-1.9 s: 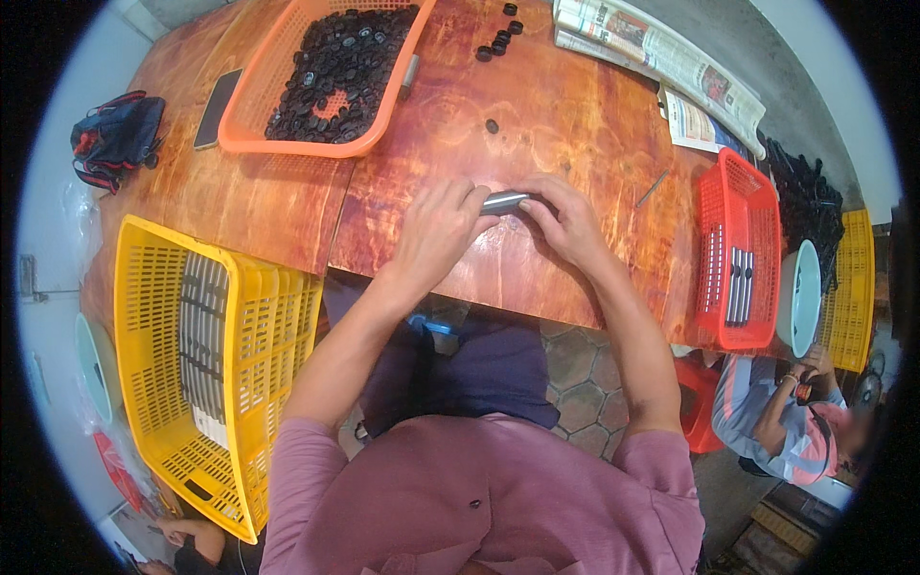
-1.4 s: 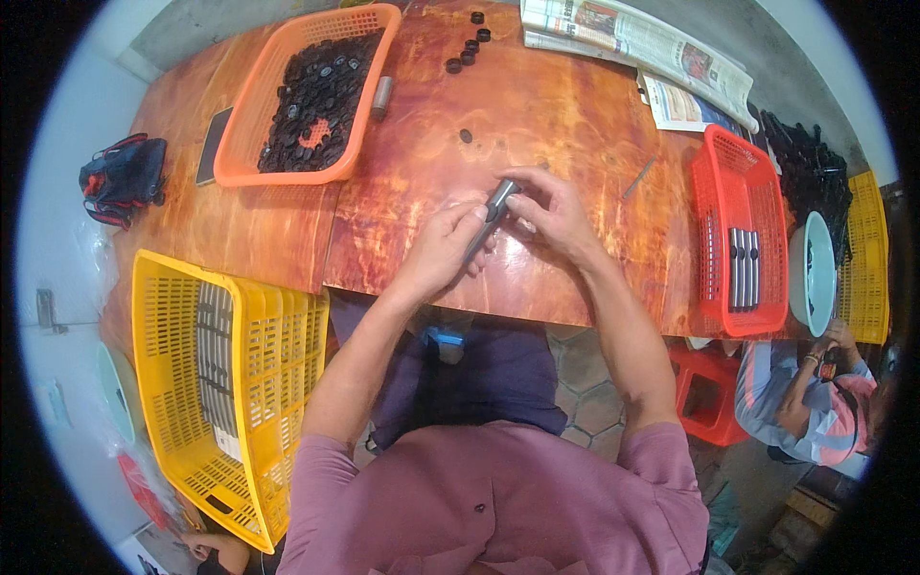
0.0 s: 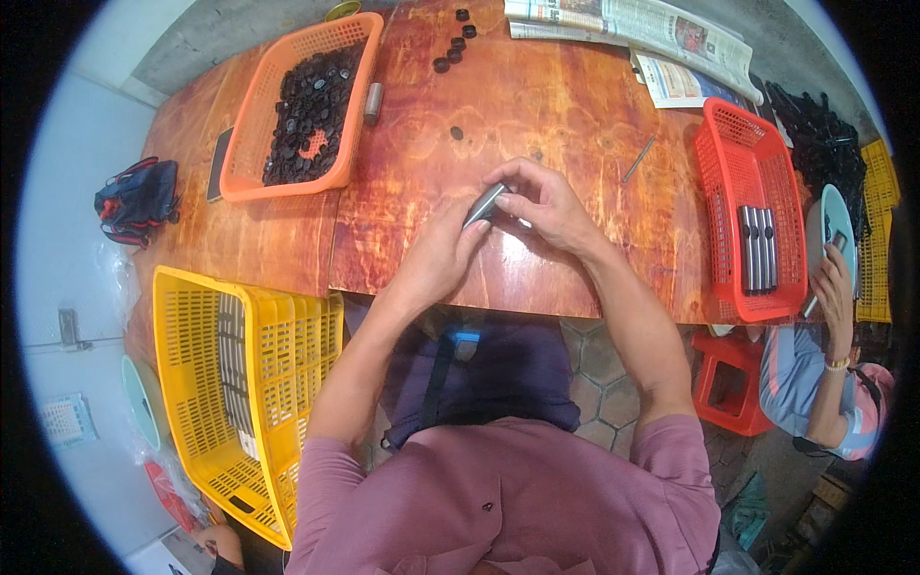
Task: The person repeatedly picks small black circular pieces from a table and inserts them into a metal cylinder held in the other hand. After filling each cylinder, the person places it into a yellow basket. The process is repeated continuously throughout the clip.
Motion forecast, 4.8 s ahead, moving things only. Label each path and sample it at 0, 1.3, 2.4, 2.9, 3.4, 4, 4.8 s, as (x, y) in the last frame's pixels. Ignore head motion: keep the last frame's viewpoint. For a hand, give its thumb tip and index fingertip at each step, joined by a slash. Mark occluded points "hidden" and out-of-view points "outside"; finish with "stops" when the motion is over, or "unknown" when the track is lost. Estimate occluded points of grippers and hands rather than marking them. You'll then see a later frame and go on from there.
metal cylinder: (476, 216) (479, 215) (485, 219) (488, 196) (445, 177) (380, 206) (357, 190)
left hand: (491, 223)/(483, 209) (481, 230)/(475, 205) (480, 240)/(478, 209) (486, 211)/(470, 192) (452, 157)/(446, 156) (377, 201)/(381, 190) (360, 199)/(357, 180)
right hand: (496, 196)/(488, 186) (491, 155)/(501, 158) (491, 162)/(500, 158) (511, 133)/(512, 148) (464, 175)/(469, 169) (420, 141)/(408, 114) (336, 167)/(340, 126)

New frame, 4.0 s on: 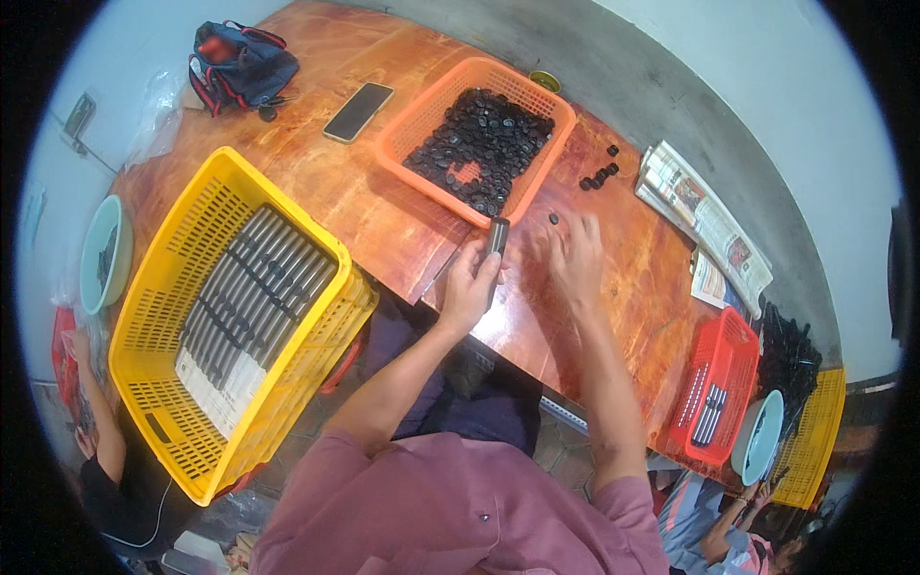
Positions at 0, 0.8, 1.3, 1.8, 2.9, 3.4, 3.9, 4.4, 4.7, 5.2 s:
metal cylinder: (493, 259) (488, 237) (509, 229) (509, 226) (485, 249) (480, 252) (483, 254) (481, 255) (485, 259) (480, 271)
handful of black oval caps: hidden hidden hidden hidden (601, 185) (572, 221) (572, 231) stops
left hand: (497, 255)/(498, 246) (491, 247)/(489, 227) (510, 242)/(505, 234) (511, 241)/(505, 232) (486, 244)/(482, 231) (479, 242)/(479, 233) (481, 247)/(482, 237) (481, 247)/(483, 239) (486, 247)/(490, 240) (482, 244)/(483, 232)
right hand: (555, 235)/(561, 211) (463, 198)/(475, 164) (474, 181)/(471, 173) (473, 178)/(470, 176) (592, 193)/(589, 188) (576, 224)/(580, 215) (618, 252)/(618, 243) (566, 270)/(563, 263) (600, 211)/(598, 203) (420, 175)/(420, 151)

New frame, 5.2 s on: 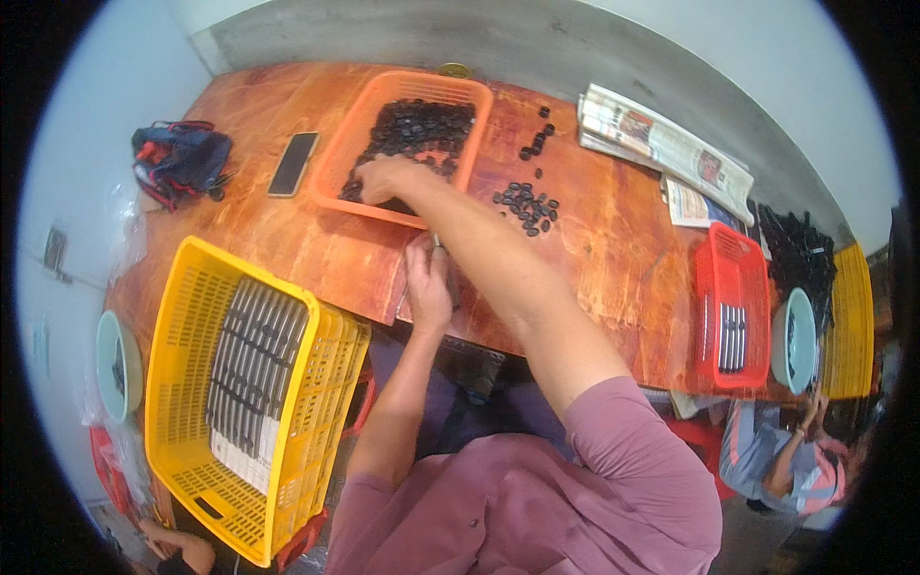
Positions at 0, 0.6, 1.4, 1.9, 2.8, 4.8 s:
metal cylinder: (447, 273) (441, 264) (439, 260) (440, 262) (442, 262) (534, 284)
handful of black oval caps: hidden (406, 184) (530, 196) hidden hidden hidden
small black oval cap: hidden hidden hidden hidden (590, 225) (597, 263)
left hand: (439, 247)/(438, 235) (436, 249)/(438, 242) (430, 243)/(433, 234) (433, 246)/(436, 236) (436, 243)/(443, 244) (531, 277)/(541, 261)
right hand: (367, 202)/(362, 181) (396, 182)/(390, 176) (536, 196)/(525, 180) (562, 200)/(549, 185) (594, 228)/(596, 223) (597, 269)/(601, 258)

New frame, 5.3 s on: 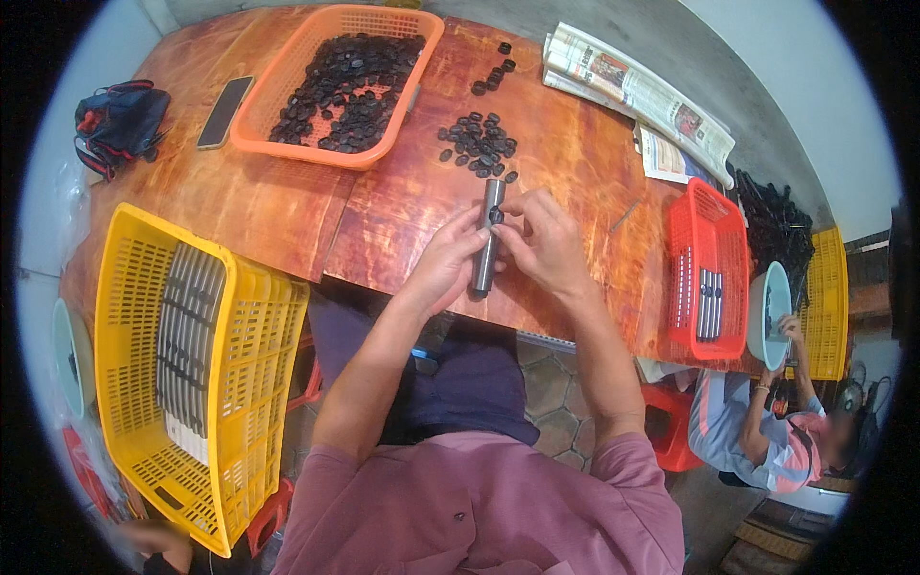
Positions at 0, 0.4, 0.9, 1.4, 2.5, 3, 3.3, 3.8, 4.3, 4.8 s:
metal cylinder: (487, 239) (481, 254) (477, 328) (481, 331) (494, 240) (499, 250) stops
left hand: (486, 224)/(497, 203) (479, 228)/(493, 223) (481, 288)/(502, 315) (488, 297)/(501, 320) (487, 254)/(495, 228) (487, 266)/(497, 239) (488, 266)/(494, 235) (486, 266)/(494, 237) (486, 271)/(487, 244) (490, 270)/(495, 242)
right hand: (502, 227)/(507, 208) (497, 243)/(499, 228) (492, 277)/(488, 272) (495, 285)/(493, 274) (523, 240)/(517, 225) (526, 258)/(528, 241) (525, 257)/(527, 242) (514, 213)/(518, 210) (503, 201)/(512, 200) (507, 205)/(516, 202)

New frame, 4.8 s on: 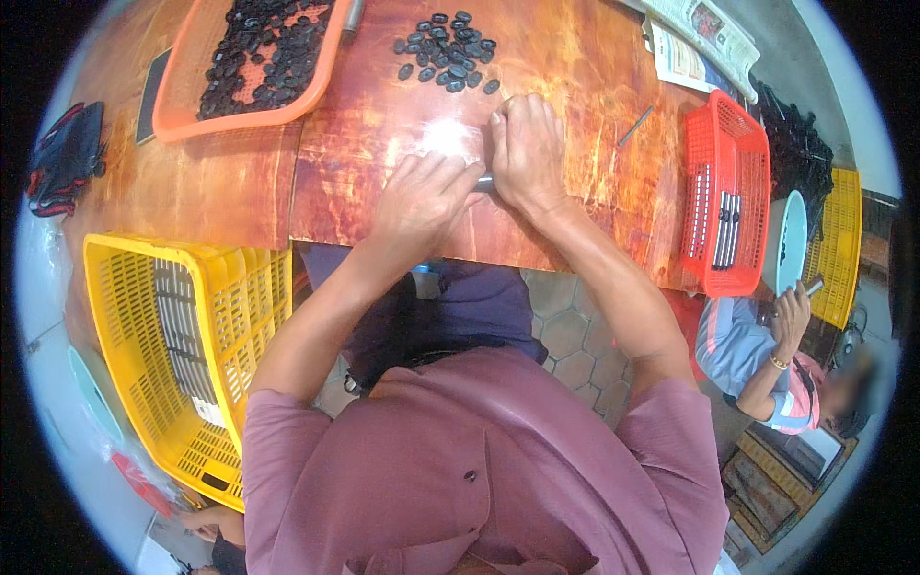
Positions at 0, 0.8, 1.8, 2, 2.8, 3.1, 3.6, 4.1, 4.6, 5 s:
metal cylinder: (482, 183) (484, 158) (446, 184) (448, 188) (484, 184) (482, 195) (490, 203) (487, 204) (482, 186) (478, 182)
left hand: (477, 201)/(479, 169) (476, 180)/(473, 149) (449, 137)/(470, 152) (459, 142)/(475, 156) (482, 200)/(490, 168) (487, 205)/(491, 175) (490, 216)/(492, 192) (491, 214)/(487, 193) (488, 202)/(487, 178) (490, 195)/(486, 169)
right hand: (491, 121)/(503, 116) (507, 92)/(507, 105) (509, 97)/(507, 106) (506, 99)/(502, 106) (495, 96)/(491, 114) (480, 115)/(489, 116) (492, 131)/(506, 132) (498, 133)/(509, 131) (492, 115)/(507, 114) (485, 112)/(497, 108)

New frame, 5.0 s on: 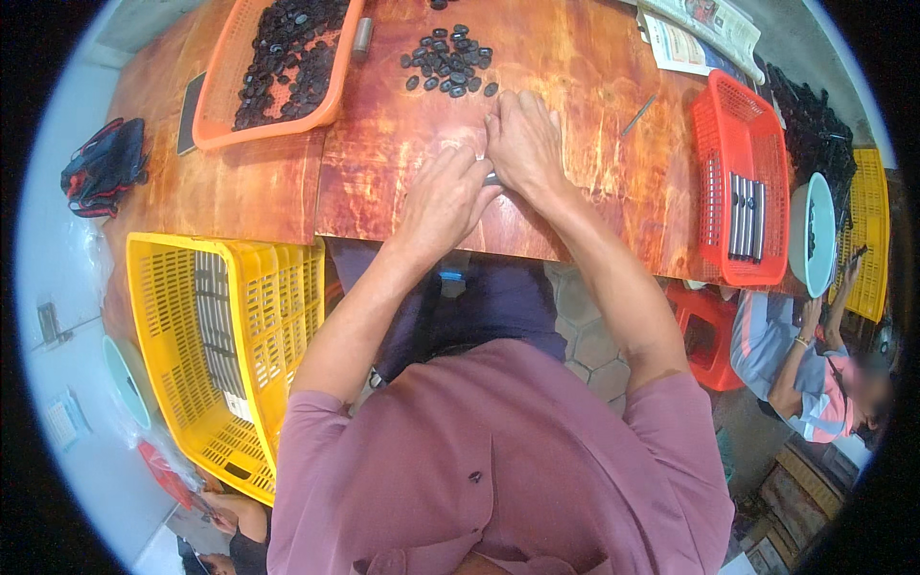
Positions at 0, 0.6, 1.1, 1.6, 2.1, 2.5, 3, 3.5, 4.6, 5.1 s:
metal cylinder: (487, 180) (487, 161) (436, 163) (435, 106) (411, 137) (420, 145) (436, 147) (438, 149) (452, 153) (456, 155)
small black oval cap: (490, 89) (490, 89) (490, 89) (490, 89) (490, 89) (459, 80) (491, 108) (521, 138) (504, 133) (461, 132)
left hand: (498, 190)/(492, 166) (491, 172)/(484, 147) (419, 119)/(452, 127) (461, 99)/(441, 92) (402, 104)/(420, 104) (411, 125)/(425, 107) (429, 132)/(443, 106) (430, 132)/(445, 108) (447, 140)/(464, 114) (454, 145)/(466, 109)
right hand: (491, 115)/(502, 110) (523, 95)/(521, 108) (526, 98)/(521, 113) (503, 105)/(509, 101) (497, 104)/(500, 91) (462, 81)/(466, 71) (524, 122)/(528, 123) (543, 152)/(545, 138) (505, 142)/(515, 127) (469, 144)/(471, 127)

